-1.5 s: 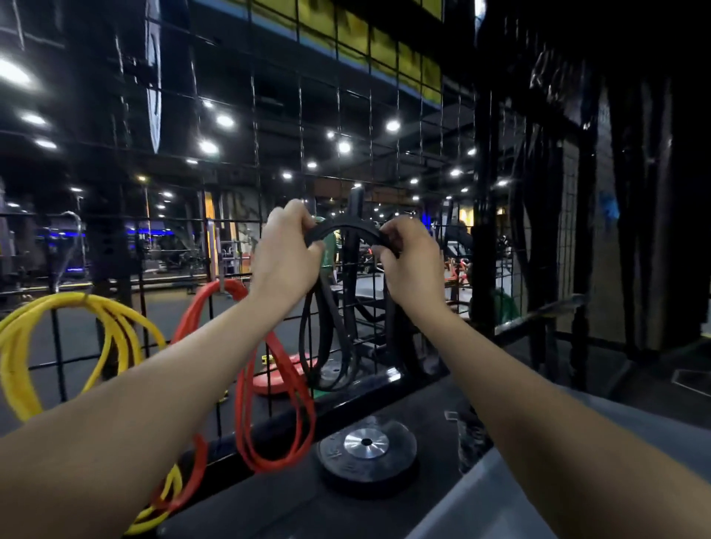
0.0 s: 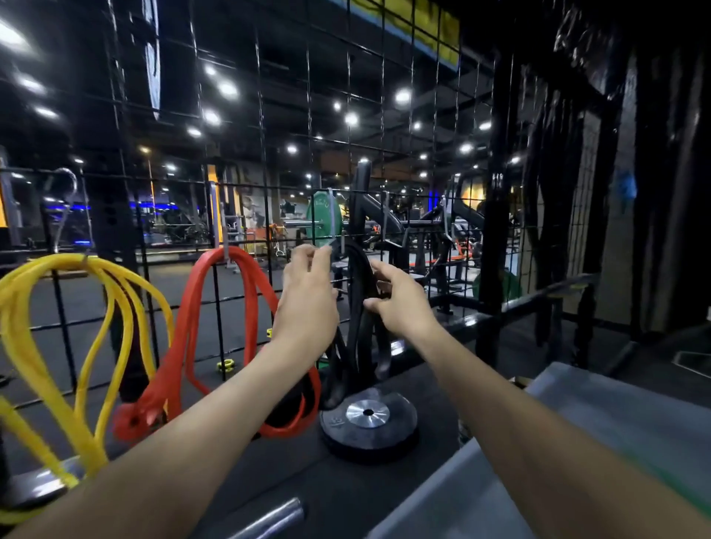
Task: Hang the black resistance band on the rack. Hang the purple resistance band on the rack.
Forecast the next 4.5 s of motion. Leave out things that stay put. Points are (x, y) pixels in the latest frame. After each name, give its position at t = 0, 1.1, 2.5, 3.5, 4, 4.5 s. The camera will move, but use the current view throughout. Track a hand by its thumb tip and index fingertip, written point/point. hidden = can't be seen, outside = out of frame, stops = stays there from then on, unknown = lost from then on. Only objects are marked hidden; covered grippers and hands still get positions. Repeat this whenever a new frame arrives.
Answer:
left hand: (330, 285)/(329, 245) outside/(699, 526) (608, 469)/(584, 496) outside outside outside
right hand: (364, 301)/(366, 258) outside outside outside outside outside

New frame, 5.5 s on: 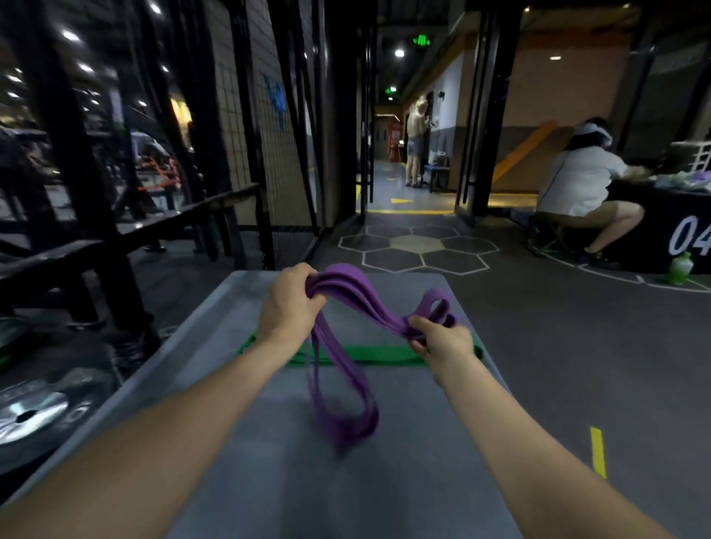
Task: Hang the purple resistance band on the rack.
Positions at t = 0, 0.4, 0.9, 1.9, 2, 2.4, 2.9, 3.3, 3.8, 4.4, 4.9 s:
purple resistance band: (353, 317) (229, 336) (149, 352) outside outside outside outside outside outside outside outside
left hand: (320, 291)/(319, 277) (215, 279)/(231, 272) (107, 260)/(132, 259) outside outside outside outside outside outside outside outside
right hand: (408, 321)/(420, 326) (294, 315)/(365, 294) (142, 249)/(149, 239) outside outside outside outside outside outside outside outside

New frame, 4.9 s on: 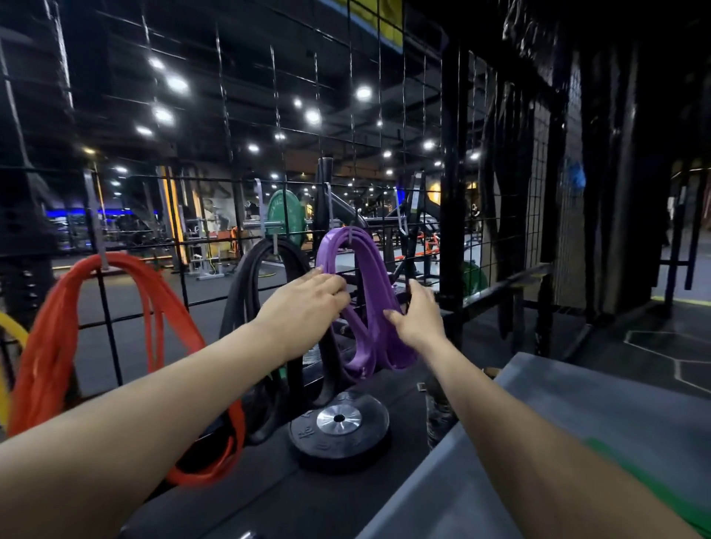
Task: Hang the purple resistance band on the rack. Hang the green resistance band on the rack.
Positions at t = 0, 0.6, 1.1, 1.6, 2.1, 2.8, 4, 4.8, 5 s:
green resistance band: (655, 487) (655, 487) (655, 487) outside outside outside outside outside outside
left hand: (341, 303)/(353, 294) (383, 333)/(399, 315) (635, 509)/(633, 476) (624, 454)/(571, 431) (592, 478)/(550, 450) (590, 455)/(580, 433) (509, 509)/(495, 515) outside/(649, 506) outside/(697, 528)
right hand: (382, 309)/(407, 280) (409, 342)/(427, 312) outside outside/(702, 498) outside/(679, 506) (677, 518)/(657, 482) outside/(504, 511) outside outside

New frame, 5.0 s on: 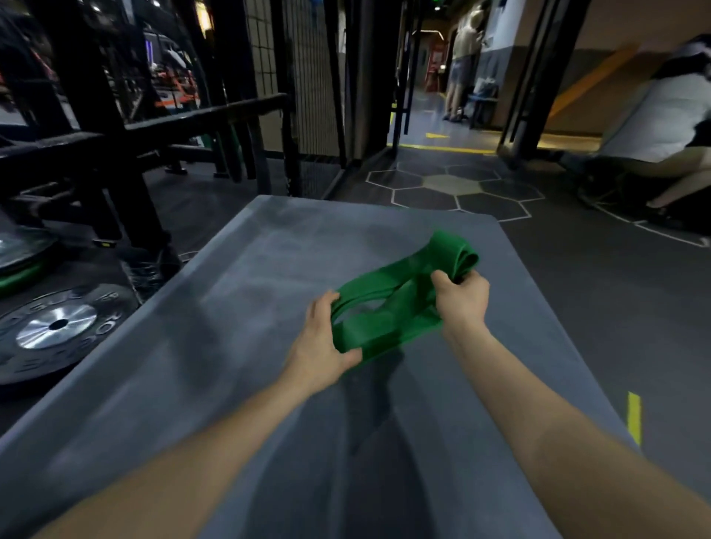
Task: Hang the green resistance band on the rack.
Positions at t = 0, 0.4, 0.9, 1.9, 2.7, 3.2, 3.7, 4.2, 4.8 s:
green resistance band: (400, 306) (414, 313) (404, 314) (244, 330) (53, 278) hidden outside outside outside
left hand: (366, 349)/(338, 297) (364, 307)/(349, 299) (356, 314)/(342, 315) (332, 217)/(295, 221) (35, 125)/(32, 70) unknown
right hand: (436, 272)/(439, 276) (451, 288)/(454, 287) (444, 296)/(448, 297) (326, 236)/(325, 207) (149, 37)/(146, 26) outside outside outside outside

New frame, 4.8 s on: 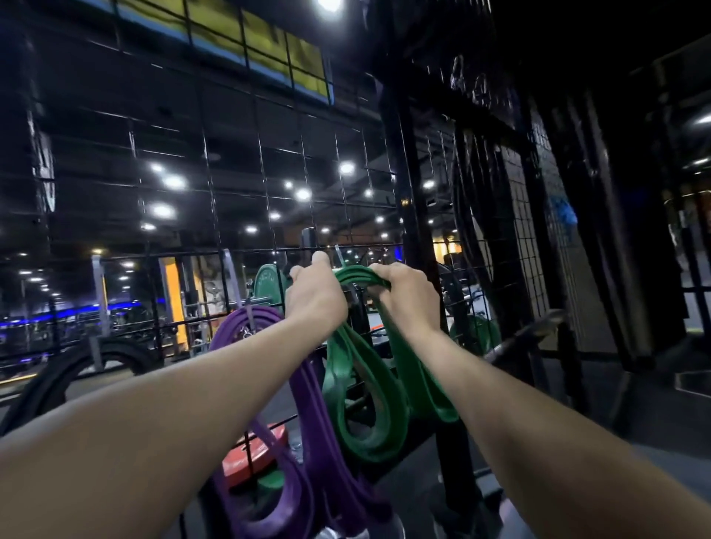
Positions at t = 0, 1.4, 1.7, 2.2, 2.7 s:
green resistance band: (380, 361) (383, 370) stops
left hand: (318, 297)/(323, 268) (333, 290)/(339, 271) (339, 310)/(342, 292) (386, 348)/(343, 327) (353, 366)/(338, 349)
right hand: (370, 281)/(364, 262) (352, 283)/(355, 292) (364, 289)/(363, 290) (401, 343)/(398, 324) (387, 356)/(381, 337)

